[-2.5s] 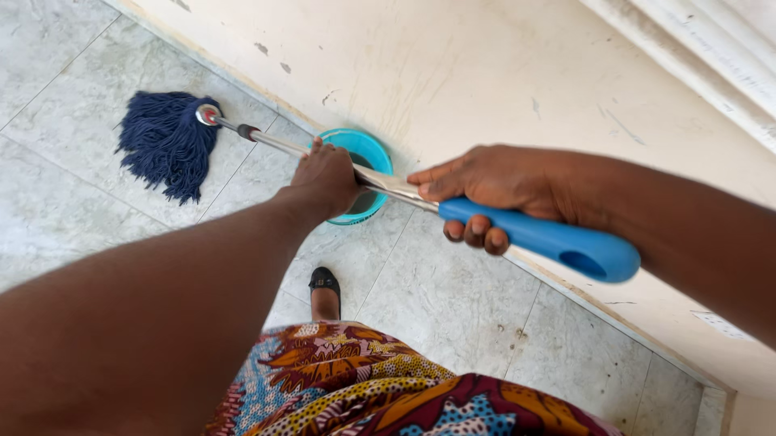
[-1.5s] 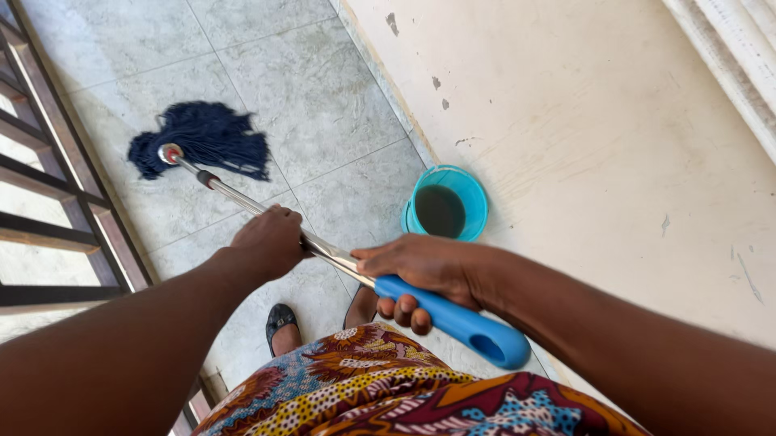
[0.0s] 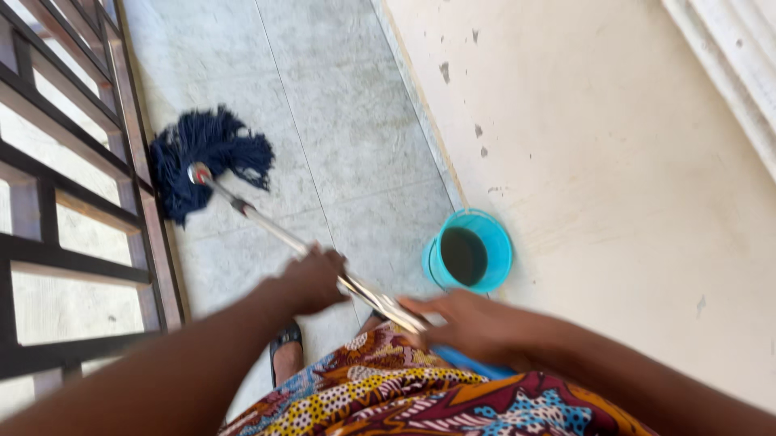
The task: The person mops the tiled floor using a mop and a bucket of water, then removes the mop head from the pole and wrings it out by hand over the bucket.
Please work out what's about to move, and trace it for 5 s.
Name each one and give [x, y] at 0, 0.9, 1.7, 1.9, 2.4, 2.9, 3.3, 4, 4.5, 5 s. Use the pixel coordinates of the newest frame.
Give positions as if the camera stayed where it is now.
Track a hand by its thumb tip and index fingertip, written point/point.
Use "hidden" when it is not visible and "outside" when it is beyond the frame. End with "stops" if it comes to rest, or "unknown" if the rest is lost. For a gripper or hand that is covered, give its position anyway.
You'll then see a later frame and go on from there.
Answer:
string mop with navy head, metal pole and blue grip: [289, 239] [238, 218] [245, 225] [243, 227] [240, 228] [239, 228] [243, 227] [234, 211] [234, 155] [230, 43]
left hand: [350, 304]/[341, 271] [303, 267]/[288, 239] [304, 273]/[293, 245] [305, 275]/[291, 246] [303, 274]/[287, 263] [302, 275]/[287, 260] [305, 276]/[291, 261] [310, 264]/[284, 225] [295, 212]/[279, 191] [276, 113]/[262, 91]
right hand: [413, 330]/[391, 306] [324, 294]/[319, 285] [329, 294]/[326, 288] [326, 295]/[325, 285] [322, 300]/[322, 301] [324, 296]/[323, 291] [327, 295]/[326, 290] [313, 289]/[330, 289] [322, 235]/[319, 241] [289, 90]/[298, 98]

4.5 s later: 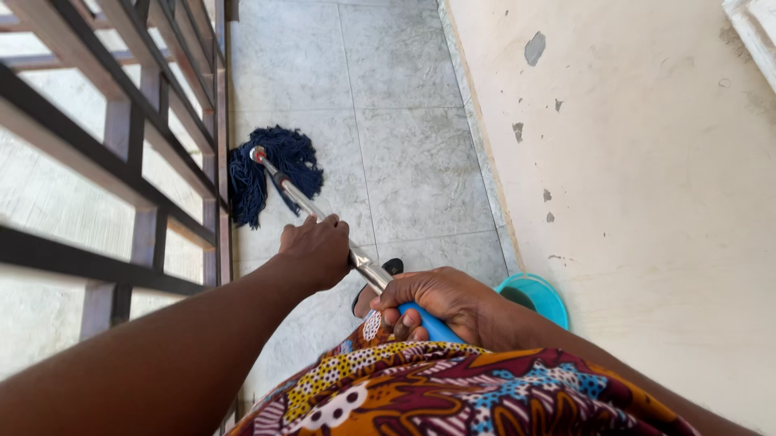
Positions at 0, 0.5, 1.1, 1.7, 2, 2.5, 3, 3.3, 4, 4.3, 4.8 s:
string mop with navy head, metal pole and blue grip: [310, 208] [320, 104] [318, 31] outside outside [403, 45] [452, 70] [419, 66] [318, 53] [312, 56] [412, 101]
left hand: [351, 265]/[339, 241] [346, 166]/[337, 143] [341, 94]/[336, 72] [328, 37]/[321, 20] [354, 69]/[349, 48] [410, 119]/[413, 94] [446, 147]/[455, 136] [426, 135]/[427, 130] [355, 124]/[350, 114] [359, 125]/[331, 95] [435, 169]/[410, 127]
right hand: [383, 301]/[378, 306] [369, 155]/[375, 162] [369, 65]/[374, 73] outside [372, 6]/[376, 12] [434, 60]/[437, 73] [455, 108]/[454, 122] [435, 108]/[432, 126] [384, 100]/[374, 112] [363, 107]/[358, 115] [459, 148]/[454, 153]

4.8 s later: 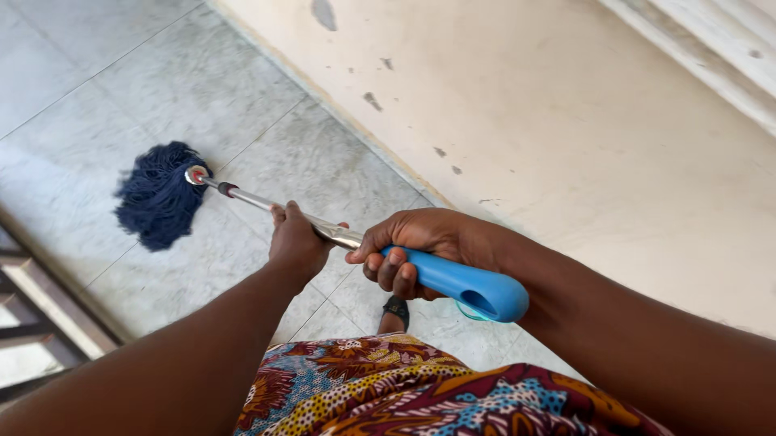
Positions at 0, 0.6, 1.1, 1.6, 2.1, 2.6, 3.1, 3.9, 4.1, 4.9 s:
string mop with navy head, metal pole and blue grip: [266, 205] [383, 210] [290, 236] [176, 287] [286, 253] [402, 210] [336, 251] [219, 361] [242, 350] [404, 244]
left hand: [345, 232]/[286, 200] [436, 262]/[419, 235] [363, 272]/[341, 256] [254, 294]/[241, 287] [349, 267]/[331, 256] [437, 248]/[428, 226] [404, 285]/[385, 274] [297, 337]/[290, 336] [313, 333]/[304, 332] [449, 266]/[442, 260]
right hand: [358, 255]/[356, 262] [471, 318]/[467, 313] [396, 339]/[398, 324] [294, 342]/[295, 334] [398, 294]/[413, 296] [493, 293]/[483, 286] [456, 358]/[442, 326] [367, 392]/[350, 380] [372, 381]/[372, 374] [533, 328]/[507, 285]

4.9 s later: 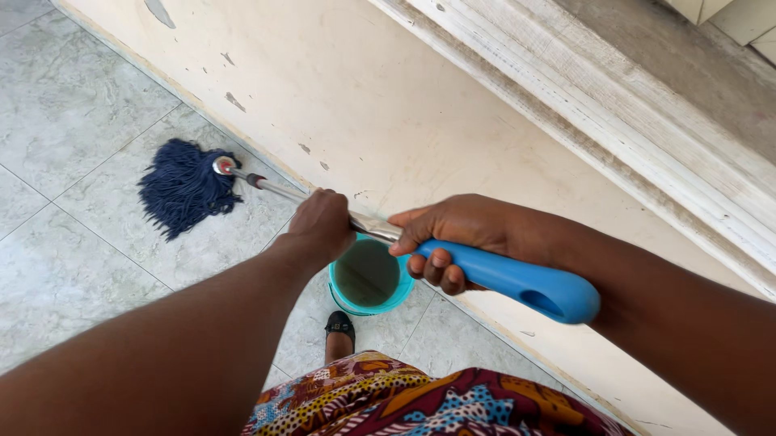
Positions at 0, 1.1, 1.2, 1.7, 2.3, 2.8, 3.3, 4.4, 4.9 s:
string mop with navy head, metal pole and blue grip: [293, 196] [74, 325] [63, 326] [36, 298] [89, 164] [147, 77] [76, 132] [5, 104] [165, 182]
left hand: [347, 226]/[342, 222] [195, 315]/[179, 313] [181, 315]/[171, 314] [153, 294]/[139, 290] [195, 172]/[160, 180] [236, 125]/[214, 113] [177, 163]/[163, 165] [117, 124]/[102, 122] [272, 210]/[246, 210]
right hand: [403, 253]/[392, 230] [233, 341]/[210, 316] [223, 341]/[197, 322] [164, 288]/[187, 274] [184, 156]/[194, 155] [209, 112]/[221, 120] [185, 154]/[183, 160] [109, 98]/[111, 91] [274, 198]/[284, 187]

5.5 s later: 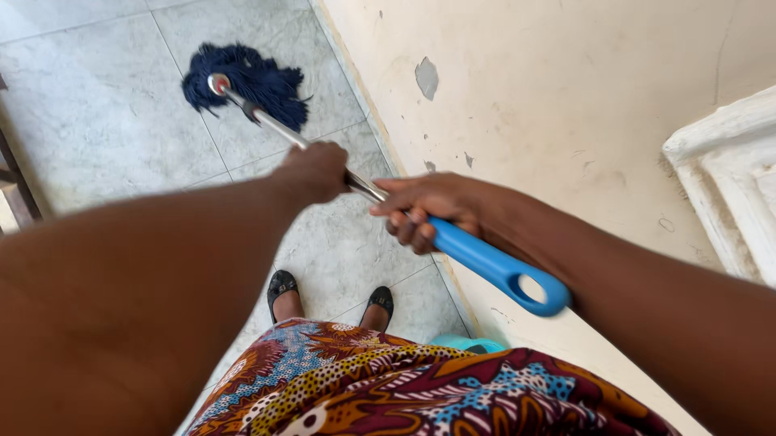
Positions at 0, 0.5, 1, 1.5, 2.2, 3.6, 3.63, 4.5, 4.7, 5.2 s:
string mop with navy head, metal pole and blue grip: [292, 136] [208, 174] [217, 165] [333, 142] [348, 181] [380, 261] [389, 261] [324, 265] [281, 267] [309, 326]
left hand: [357, 192]/[335, 184] [297, 209]/[281, 202] [290, 190]/[278, 183] [384, 187]/[378, 176] [407, 246]/[402, 232] [423, 285]/[416, 279] [431, 289]/[424, 280] [393, 304]/[376, 291] [351, 289]/[335, 284] [382, 315]/[362, 314]
right hand: [377, 212]/[367, 197] [347, 233]/[317, 204] [356, 194]/[314, 169] [439, 216]/[418, 182] [471, 303]/[454, 256] [504, 378]/[476, 311] [510, 382]/[485, 316] [454, 364]/[420, 312] [408, 343]/[377, 300] [473, 358]/[412, 315]

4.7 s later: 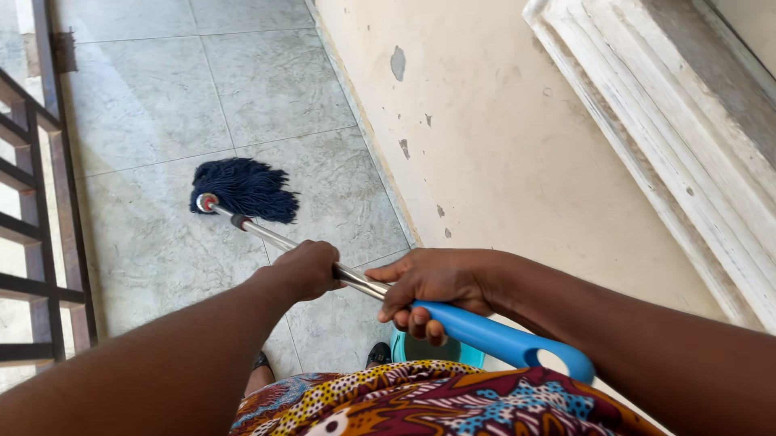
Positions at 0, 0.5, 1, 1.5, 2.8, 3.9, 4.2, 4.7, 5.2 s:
string mop with navy head, metal pole and blue grip: [285, 243] [299, 298] [381, 273] [453, 267] [293, 376] [258, 284] [256, 280] [329, 406] [373, 374]
left hand: [345, 285]/[332, 279] [371, 314]/[352, 312] [438, 301]/[423, 294] [518, 325]/[493, 308] [374, 392]/[349, 381] [315, 295]/[305, 290] [305, 310]/[298, 299] outside [433, 396]/[426, 394]
right hand: [385, 314]/[365, 286] [444, 333]/[395, 300] [534, 342]/[485, 299] [603, 377]/[572, 328] outside/[406, 396] [358, 353]/[342, 297] [335, 371]/[327, 319] outside outside/[494, 412]

